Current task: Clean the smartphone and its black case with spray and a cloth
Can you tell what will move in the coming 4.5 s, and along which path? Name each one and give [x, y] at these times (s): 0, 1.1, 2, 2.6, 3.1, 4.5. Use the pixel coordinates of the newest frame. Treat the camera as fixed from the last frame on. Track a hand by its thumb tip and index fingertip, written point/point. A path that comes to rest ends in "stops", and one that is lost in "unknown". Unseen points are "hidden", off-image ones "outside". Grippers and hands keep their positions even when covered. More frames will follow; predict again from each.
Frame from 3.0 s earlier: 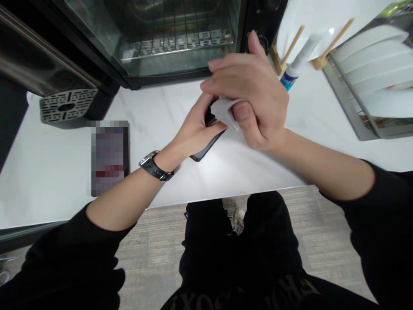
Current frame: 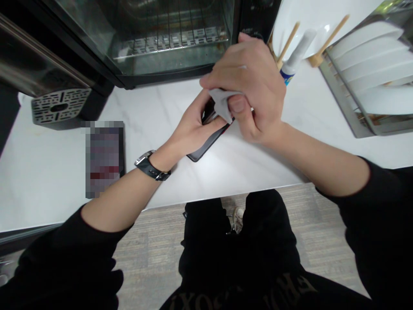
dark smartphone: [212, 110] hidden [211, 121] [226, 98] hidden [230, 133]
light gray cloth: [223, 102] [219, 112] [220, 122] [237, 65] [235, 73] [240, 94]
right hand: [236, 104]/[198, 86] [225, 117]/[196, 101] [227, 116]/[199, 108] [257, 48]/[220, 71] [224, 116]/[189, 100] [250, 46]/[231, 81]

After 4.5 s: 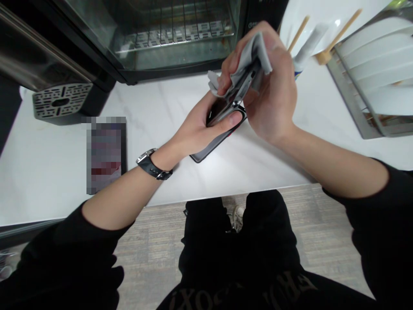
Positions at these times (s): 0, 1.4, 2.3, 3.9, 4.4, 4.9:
dark smartphone: [234, 131] [229, 132] [244, 91] [220, 74] [210, 112] [205, 124]
light gray cloth: [247, 90] [239, 94] [291, 27] [190, 97] [224, 66] [203, 107]
left hand: [241, 119]/[239, 102] [246, 145]/[237, 132] [232, 96]/[243, 116] [204, 101]/[218, 102] [213, 97]/[222, 111] [209, 102]/[215, 109]
right hand: [260, 39]/[238, 76] [220, 110]/[211, 106] outside/[251, 58] [192, 148]/[165, 139] [222, 81]/[199, 80] [208, 106]/[188, 92]

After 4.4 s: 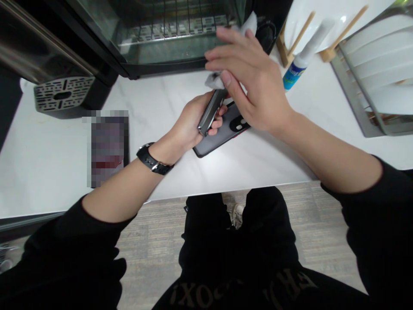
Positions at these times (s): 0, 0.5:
dark smartphone: [213, 108] [207, 120]
light gray cloth: [229, 60] [206, 102]
right hand: [227, 76]/[204, 74] [213, 100]/[192, 86]

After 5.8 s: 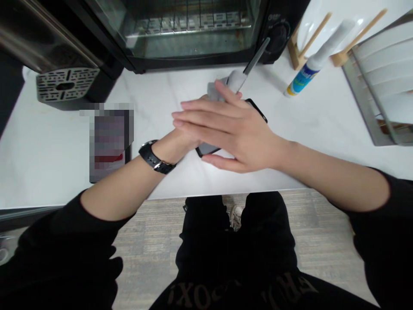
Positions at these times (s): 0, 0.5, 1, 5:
dark smartphone: hidden [233, 98] [239, 94] [225, 111]
light gray cloth: [223, 90] hidden hidden [228, 104]
right hand: [204, 156]/[175, 126] [262, 62]/[227, 36] outside/[269, 61] [236, 103]/[208, 77]

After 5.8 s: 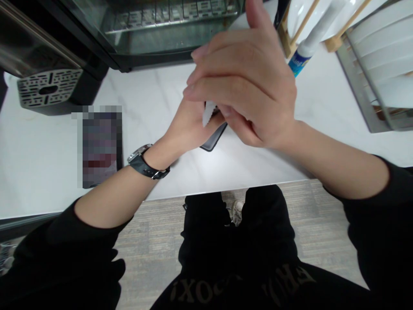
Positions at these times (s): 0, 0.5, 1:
dark smartphone: [222, 98] [226, 92] [231, 67]
light gray cloth: [210, 110] [217, 84] [232, 47]
right hand: [222, 104]/[187, 89] [224, 94]/[195, 67] [228, 112]/[209, 22]

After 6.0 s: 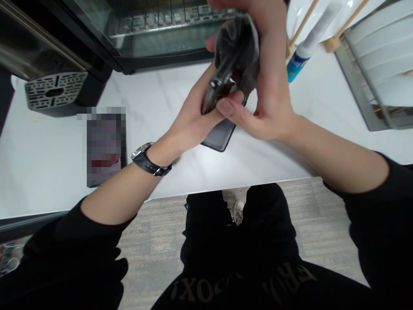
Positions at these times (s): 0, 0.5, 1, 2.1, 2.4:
dark smartphone: [226, 71] [201, 74] [224, 103] [220, 105] [199, 79]
light gray cloth: [237, 41] [243, 43] [249, 44] [198, 50] [179, 110]
left hand: [234, 100]/[226, 94] [155, 38]/[233, 81] [228, 88]/[236, 90] [176, 53]/[227, 75] [153, 44]/[209, 58]

